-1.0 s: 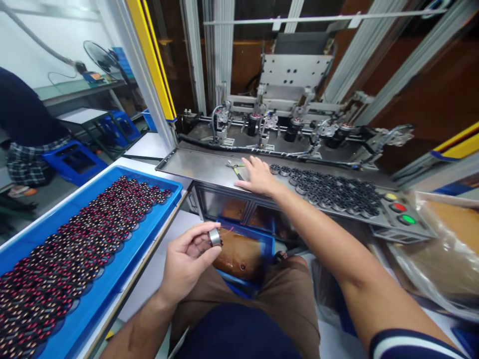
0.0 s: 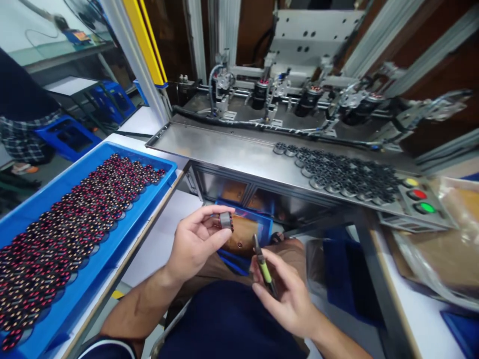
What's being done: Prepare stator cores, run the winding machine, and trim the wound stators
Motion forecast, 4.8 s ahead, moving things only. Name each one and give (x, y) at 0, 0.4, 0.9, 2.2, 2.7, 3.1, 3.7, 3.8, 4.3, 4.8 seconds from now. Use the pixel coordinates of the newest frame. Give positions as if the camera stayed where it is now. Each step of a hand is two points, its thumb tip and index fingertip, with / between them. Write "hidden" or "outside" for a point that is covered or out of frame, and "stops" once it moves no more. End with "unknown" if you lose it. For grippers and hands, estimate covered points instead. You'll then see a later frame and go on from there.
wound stator with red wire: (226, 221) (239, 232) (243, 233) (244, 241) (244, 249) (244, 249) (240, 248) stops
green and black cutting pliers: (263, 268) (262, 272) (264, 275) (265, 277) (264, 275) (268, 265) (286, 290) (282, 292) (273, 288) (272, 288)
left hand: (230, 232)/(228, 209) (244, 243)/(243, 217) (248, 246)/(247, 220) (240, 251)/(248, 237) (239, 262)/(248, 246) (243, 262)/(252, 249) (237, 257)/(246, 247) (236, 256)/(246, 248) (235, 255)/(243, 250) (234, 255)/(241, 246)
right hand: (256, 284)/(255, 251) (258, 291)/(253, 251) (262, 294)/(255, 256) (265, 290)/(255, 258) (262, 293)/(254, 253) (265, 280)/(260, 246) (292, 319)/(282, 270) (293, 328)/(284, 276) (289, 331)/(280, 273) (282, 324)/(264, 270)

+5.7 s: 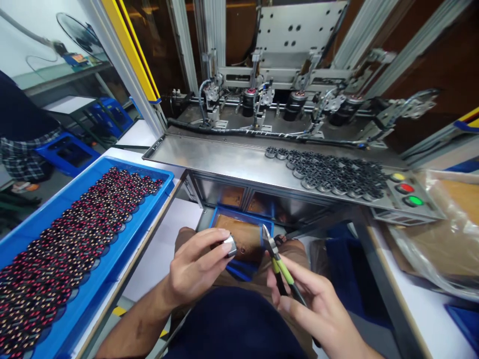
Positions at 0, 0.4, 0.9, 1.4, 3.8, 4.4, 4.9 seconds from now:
wound stator with red wire: (228, 246) (214, 245) (201, 239) (120, 208) hidden hidden hidden
green and black cutting pliers: (279, 266) (285, 267) (266, 219) (252, 183) (225, 158) stops
left hand: (226, 254)/(233, 247) (213, 259)/(207, 213) (189, 255)/(199, 207) (136, 211)/(127, 197) (399, 187)/(459, 153) outside outside

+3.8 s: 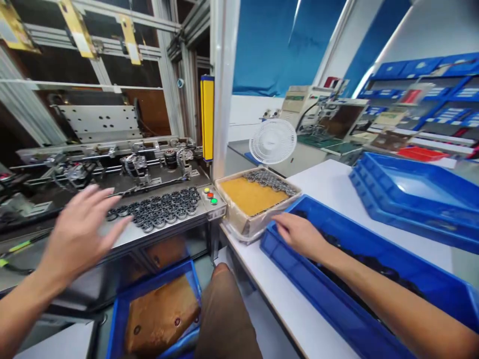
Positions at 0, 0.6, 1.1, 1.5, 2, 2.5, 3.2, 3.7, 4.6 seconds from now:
silver stator core: hidden hidden (295, 202) (246, 248) (267, 273) (247, 268) (238, 269) (238, 270) (237, 276)
black plastic insulator cap: hidden hidden hidden hidden (282, 277) (253, 270) (244, 269) (247, 275) (244, 278)
left hand: (146, 214)/(148, 189) (297, 197)/(297, 191) (301, 209)/(298, 207) (255, 256)/(251, 239) (278, 296)/(271, 265) (256, 287)/(251, 258) (251, 292)/(243, 261) (250, 291)/(246, 266) (248, 295)/(245, 269)
right hand: (277, 232)/(268, 227) (333, 278)/(322, 280) (329, 271)/(317, 273) (312, 245)/(306, 240) (288, 275)/(283, 271) (256, 269)/(251, 263) (251, 277)/(243, 261) (249, 286)/(245, 268) (250, 283)/(240, 266)

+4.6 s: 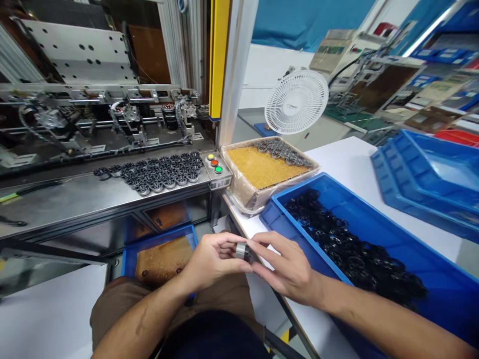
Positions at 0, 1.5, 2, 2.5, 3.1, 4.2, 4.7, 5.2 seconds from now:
silver stator core: (241, 251) (215, 236) (207, 240) (199, 244) (204, 242) (155, 219) (91, 180) hidden
black plastic insulator cap: (249, 254) (207, 238) (199, 242) (191, 246) (196, 244) hidden hidden hidden
black plastic insulator cap: hidden hidden hidden (204, 243) (210, 241) (160, 219) hidden hidden
left hand: (253, 272)/(250, 244) (218, 263)/(226, 217) unknown

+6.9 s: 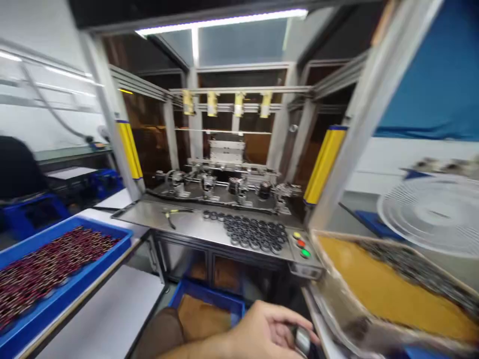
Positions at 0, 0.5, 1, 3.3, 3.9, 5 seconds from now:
silver stator core: (302, 341) (298, 353) outside (268, 326) outside (289, 354)
black plastic insulator cap: hidden hidden outside (260, 322) outside (281, 349)

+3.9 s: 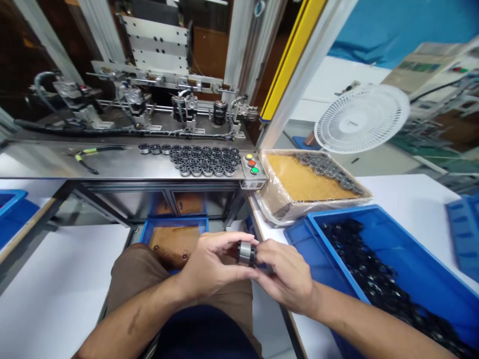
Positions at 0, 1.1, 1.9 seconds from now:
right hand: (254, 265)/(255, 267) (260, 255)/(256, 235) (259, 254)/(252, 240)

